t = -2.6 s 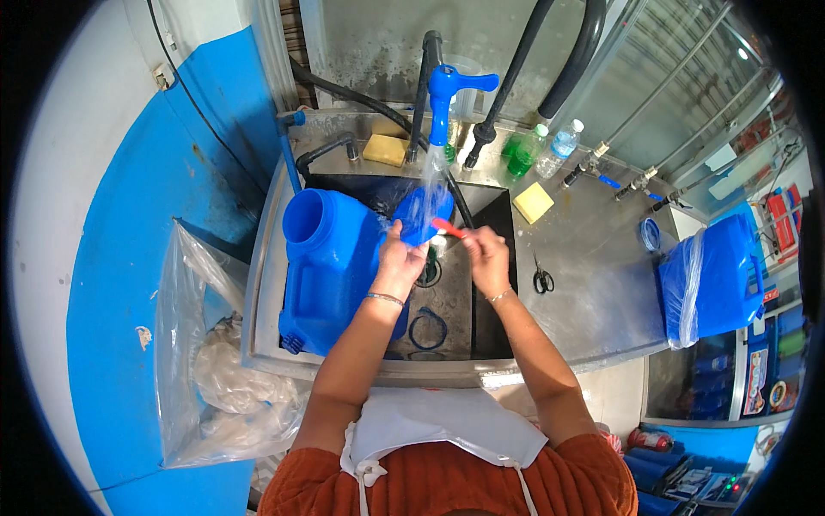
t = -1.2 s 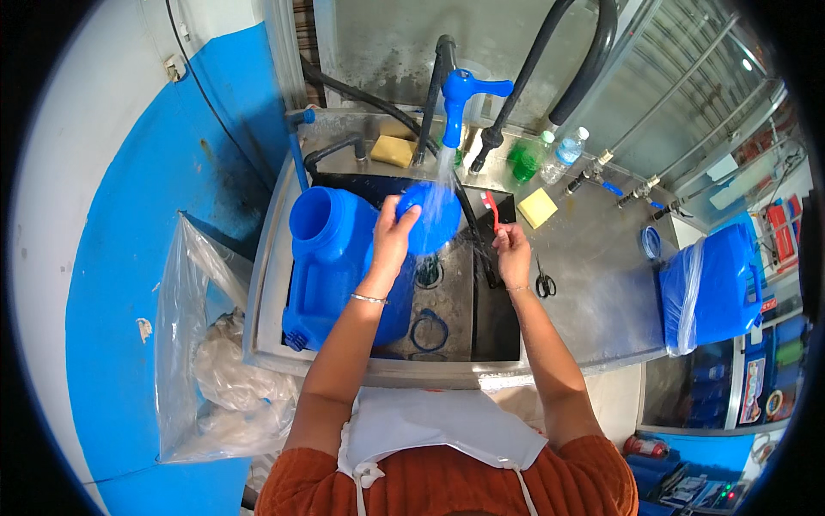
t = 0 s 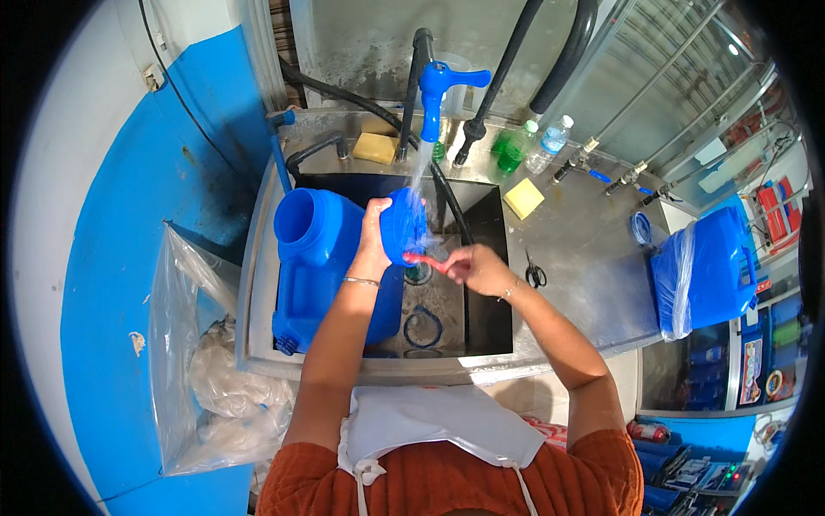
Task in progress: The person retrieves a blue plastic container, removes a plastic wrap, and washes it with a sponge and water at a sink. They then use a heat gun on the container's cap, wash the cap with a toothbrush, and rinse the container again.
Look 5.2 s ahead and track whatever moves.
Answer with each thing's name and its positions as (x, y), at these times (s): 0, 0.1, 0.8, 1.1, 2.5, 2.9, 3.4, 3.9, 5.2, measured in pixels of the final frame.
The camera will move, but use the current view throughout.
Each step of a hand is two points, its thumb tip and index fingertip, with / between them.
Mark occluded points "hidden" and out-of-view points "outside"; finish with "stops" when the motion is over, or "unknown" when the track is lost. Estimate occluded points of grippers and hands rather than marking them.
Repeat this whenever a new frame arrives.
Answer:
large blue plastic water container: (322, 273) (322, 273) (322, 273) (322, 273) (401, 269) (400, 266) (396, 282) (373, 273) (380, 269)
wide round blue lid: (404, 227) (414, 237) (411, 237) (426, 244) (587, 245) stops
red and white toothbrush: (432, 262) (458, 223) (490, 255) (551, 267) (427, 238) (427, 240) (432, 251) (444, 235) (451, 177)
small blue ribbed screw cap: (286, 344) (286, 344) (286, 344) (286, 344) hidden hidden (310, 249) (293, 290) hidden
left hand: (387, 200)/(417, 199) (399, 205)/(429, 206) (384, 212)/(421, 201) (397, 215)/(432, 211) (415, 251)/(395, 245) (388, 244)/(372, 236) (395, 282)/(381, 263) (398, 256)/(378, 249) (412, 248)/(392, 240)
right hand: (456, 270)/(445, 263) (472, 235)/(460, 227) (506, 271)/(503, 266) (540, 275)/(549, 264) (457, 276)/(446, 254) (442, 264)/(430, 246) (458, 236)/(448, 236) (466, 214)/(474, 201) (485, 176)/(474, 167)

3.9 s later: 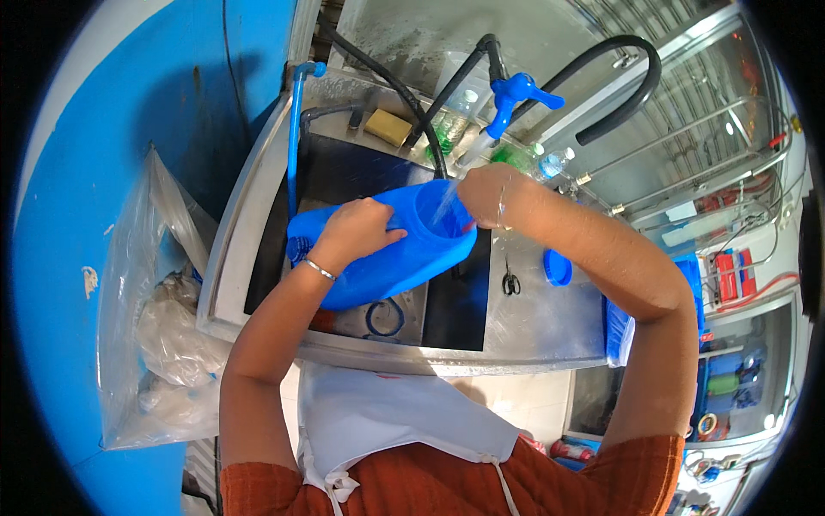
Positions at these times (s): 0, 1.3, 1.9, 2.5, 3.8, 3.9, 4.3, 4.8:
large blue plastic water container: (383, 248) (387, 246) (390, 236) (360, 236) stops
red and white toothbrush: (469, 226) (483, 175) (520, 251) (540, 301) stops
small blue ribbed screw cap: (299, 249) hidden (475, 235) (433, 205) (471, 186) (458, 180) (436, 184) (434, 215)
left hand: (402, 237)/(380, 226) (415, 233)/(393, 220) (421, 197)/(415, 198) (379, 175)/(373, 179) (379, 174)/(375, 177) (380, 175)/(376, 178) (377, 180)/(375, 182) (384, 177)/(380, 180)
right hand: (480, 212)/(488, 202) (501, 183)/(491, 171) (511, 268)/(523, 259) (423, 215)/(431, 195) (459, 190)/(459, 169) (454, 176)/(449, 162) (460, 169)/(427, 170) (440, 229)/(429, 205)

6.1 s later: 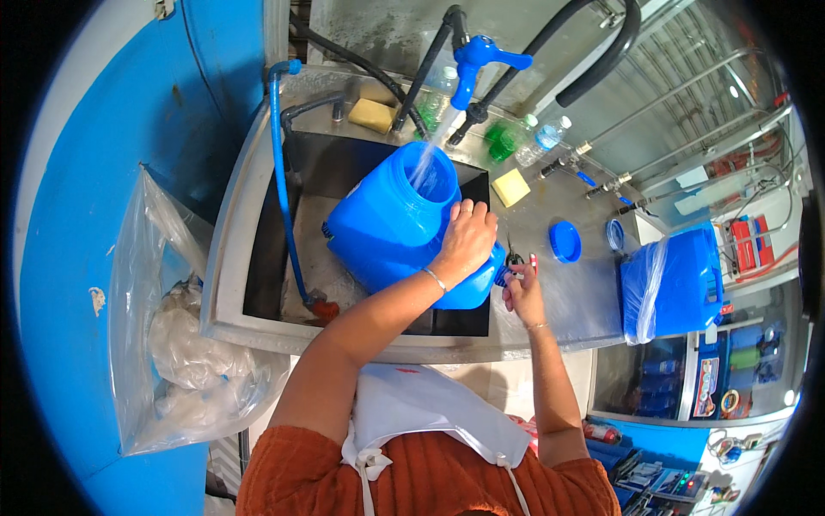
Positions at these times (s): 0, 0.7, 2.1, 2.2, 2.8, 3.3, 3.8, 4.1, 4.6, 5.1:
large blue plastic water container: (406, 232) (441, 251) (419, 248) (410, 241) (386, 225) (417, 209) (382, 236) (356, 232) (352, 233) (365, 236)
small blue ribbed screw cap: (503, 275) hidden (514, 291) (498, 271) (376, 189) (391, 229) (402, 257) (407, 270) (412, 270) (418, 270)
blue faucet lever handle: (508, 57) (508, 57) (508, 57) (508, 57) (508, 57) (508, 57) (508, 57) (508, 57) (500, 59) (489, 60)
left hand: (493, 229)/(487, 227) (328, 193)/(334, 185) (387, 198)/(389, 176) (394, 247)/(396, 218) (335, 216)/(345, 197) (285, 219)/(302, 199) (306, 201)/(317, 199) (315, 197)/(304, 168) (315, 195)/(307, 164) (325, 202)/(312, 170)
right hand: (506, 276)/(510, 271) (513, 294)/(516, 286) (456, 253)/(466, 239) (434, 235)/(444, 217) (527, 213)/(520, 200) (532, 245)/(509, 239) (447, 244)/(473, 244) (426, 123)/(485, 92) (453, 78)/(505, 51) (401, 230)/(395, 193)

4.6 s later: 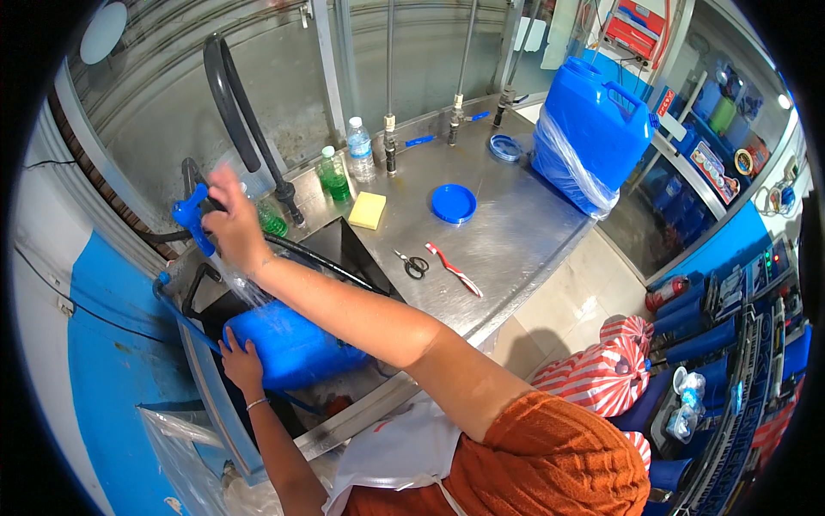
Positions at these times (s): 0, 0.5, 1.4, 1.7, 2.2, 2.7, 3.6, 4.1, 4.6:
large blue plastic water container: (294, 346) (300, 343) (285, 351) (283, 352) (284, 349) (320, 325) (314, 322) (315, 324) (322, 313)
blue faucet lever handle: (196, 200) (182, 220) stops
black power cord with plug: (97, 316) (97, 316) (65, 255) (66, 250) (77, 322) stops
left hand: (247, 343)/(226, 327) (256, 342)/(231, 329) (273, 346)/(244, 329) (274, 345)/(245, 328) (271, 353)/(235, 341) (303, 319)/(264, 296) (276, 315)/(244, 298) unknown
right hand: (204, 227)/(217, 167) (288, 332)/(262, 313) unknown

